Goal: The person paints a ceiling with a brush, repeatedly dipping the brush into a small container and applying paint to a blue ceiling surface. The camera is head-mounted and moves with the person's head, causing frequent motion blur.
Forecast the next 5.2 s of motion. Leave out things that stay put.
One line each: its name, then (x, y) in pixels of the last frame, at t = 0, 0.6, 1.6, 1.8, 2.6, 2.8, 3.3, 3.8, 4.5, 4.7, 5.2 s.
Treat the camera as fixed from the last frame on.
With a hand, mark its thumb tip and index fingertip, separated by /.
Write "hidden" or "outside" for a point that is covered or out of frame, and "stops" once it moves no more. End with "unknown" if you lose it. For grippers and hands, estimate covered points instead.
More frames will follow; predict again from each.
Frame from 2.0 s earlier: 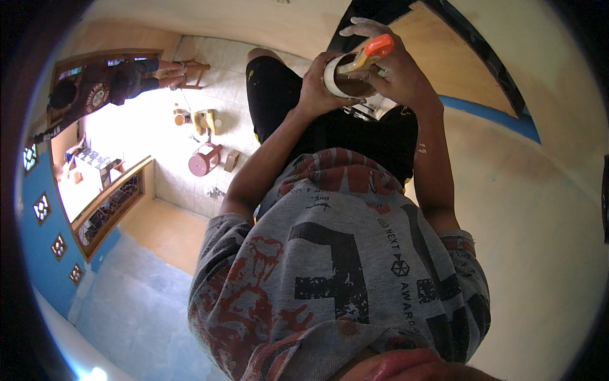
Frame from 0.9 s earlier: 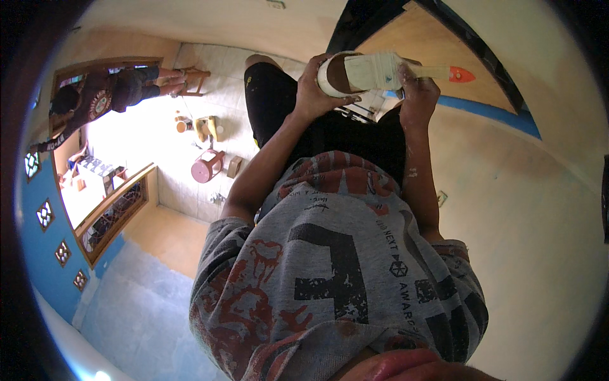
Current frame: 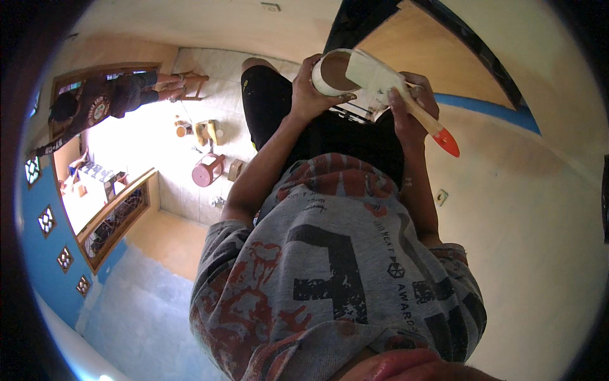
small white paint cup: (336, 73) (333, 70) (328, 77) (326, 75) (317, 61) (314, 59) (316, 67) (318, 63) (320, 82) (316, 78) (317, 74)
paintbrush with orange-tipped handle: (399, 96) (390, 89) (391, 104) (389, 100) (373, 76) (368, 72) (382, 91) (384, 86) (371, 110) (377, 107) (375, 101)
left hand: (353, 96)/(324, 57) (351, 93)/(321, 53) (345, 100)/(317, 59) (345, 98)/(316, 58) (337, 86)/(304, 43) (334, 84)/(301, 41) (338, 91)/(306, 49) (338, 90)/(305, 47) (337, 99)/(308, 60) (334, 97)/(308, 58) (332, 95)/(310, 56)
right hand: (392, 87)/(398, 85) (382, 84)/(390, 81) (377, 92)/(383, 93) (374, 92)/(381, 93) (362, 71)/(369, 76) (363, 66)/(370, 71) (365, 80)/(373, 85) (375, 76)/(381, 83) (362, 101)/(374, 104) (365, 97)/(370, 99) (366, 92)/(368, 91)

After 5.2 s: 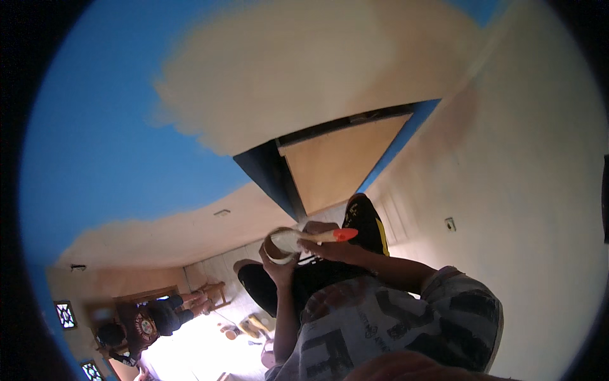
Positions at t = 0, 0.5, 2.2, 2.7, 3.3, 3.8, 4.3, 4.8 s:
paintbrush with orange-tipped handle: (312, 238) (317, 237) (321, 225) (317, 227) (319, 227) (336, 215) (468, 140) (512, 57)
right hand: (303, 239)/(305, 236) (307, 238)/(309, 239) (310, 228)/(316, 221) (311, 225)/(319, 221) (312, 229)/(320, 227) (339, 211)/(332, 210) (456, 127)/(458, 120) (507, 51)/(508, 49)

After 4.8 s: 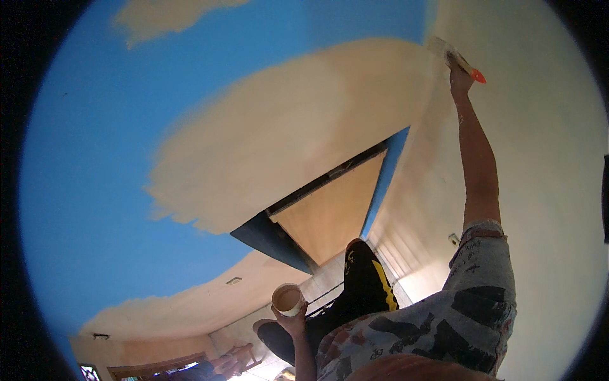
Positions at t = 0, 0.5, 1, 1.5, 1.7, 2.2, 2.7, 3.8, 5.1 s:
paintbrush with orange-tipped handle: (455, 58) (364, 58) (452, 59) (314, 57) (361, 49) (400, 51) (393, 51) (451, 55) (447, 63)
right hand: (447, 54)/(449, 51) (348, 57)/(351, 51) (444, 52)/(446, 51) (298, 58)/(302, 50) (353, 49)/(357, 41) (392, 45)/(395, 42) (376, 42)/(380, 40) (435, 47)/(439, 50) (439, 55)/(442, 56)

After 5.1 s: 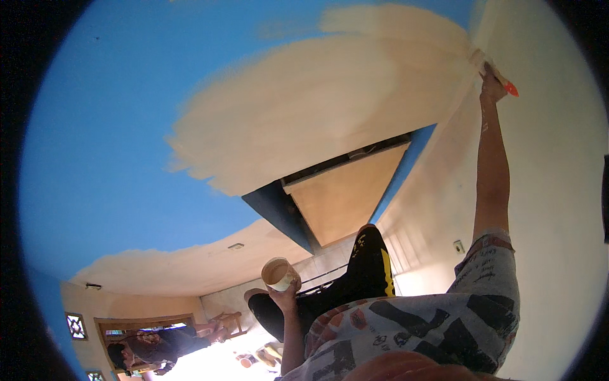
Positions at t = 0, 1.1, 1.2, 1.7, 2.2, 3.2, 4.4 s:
paintbrush with orange-tipped handle: (492, 71) (500, 78) (461, 60) (421, 55) (499, 75) (363, 55) (420, 34)
right hand: (485, 61)/(488, 63) (491, 69)/(494, 71) (452, 55)/(456, 54) (396, 51)/(399, 46) (489, 65)/(493, 65) (353, 58)/(345, 43) (407, 32)/(415, 23)

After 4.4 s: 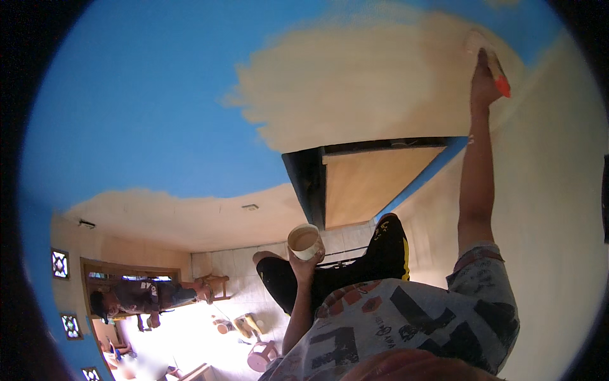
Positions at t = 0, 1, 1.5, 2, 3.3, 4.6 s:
paintbrush with orange-tipped handle: (488, 59) (481, 57) (332, 48) (479, 64) (535, 115) (511, 70)
right hand: (480, 54)/(485, 48) (471, 49)/(476, 47) (306, 50)/(317, 32) (473, 53)/(477, 52) (531, 106)/(532, 107) (497, 59)/(500, 54)

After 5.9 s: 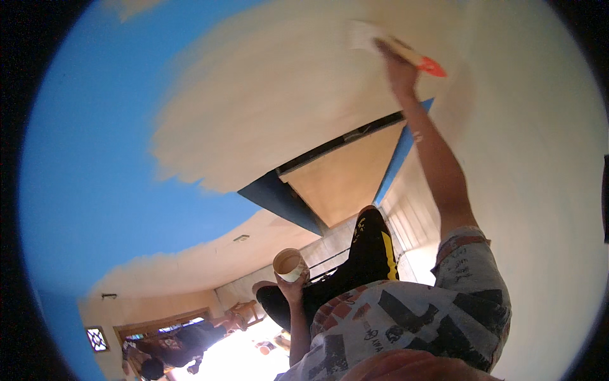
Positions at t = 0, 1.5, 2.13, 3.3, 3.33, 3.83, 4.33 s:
small white paint cup: (289, 266) (287, 263) (297, 267) (302, 273) (302, 273) (303, 272) (305, 269)
paintbrush with orange-tipped handle: (396, 48) (457, 109) (338, 207) (282, 270) (283, 269) (291, 265) (316, 252)
left hand: (304, 271)/(281, 262) (304, 267)/(281, 260) (316, 273)/(282, 263) (320, 276)/(284, 266) (320, 276)/(284, 266) (321, 275)/(288, 265) (322, 272)/(291, 264)
right hand: (379, 47)/(375, 38) (445, 99)/(444, 95) (336, 215)/(338, 207) (285, 283)/(278, 274) (285, 283)/(278, 274) (295, 276)/(284, 265) (309, 258)/(307, 250)

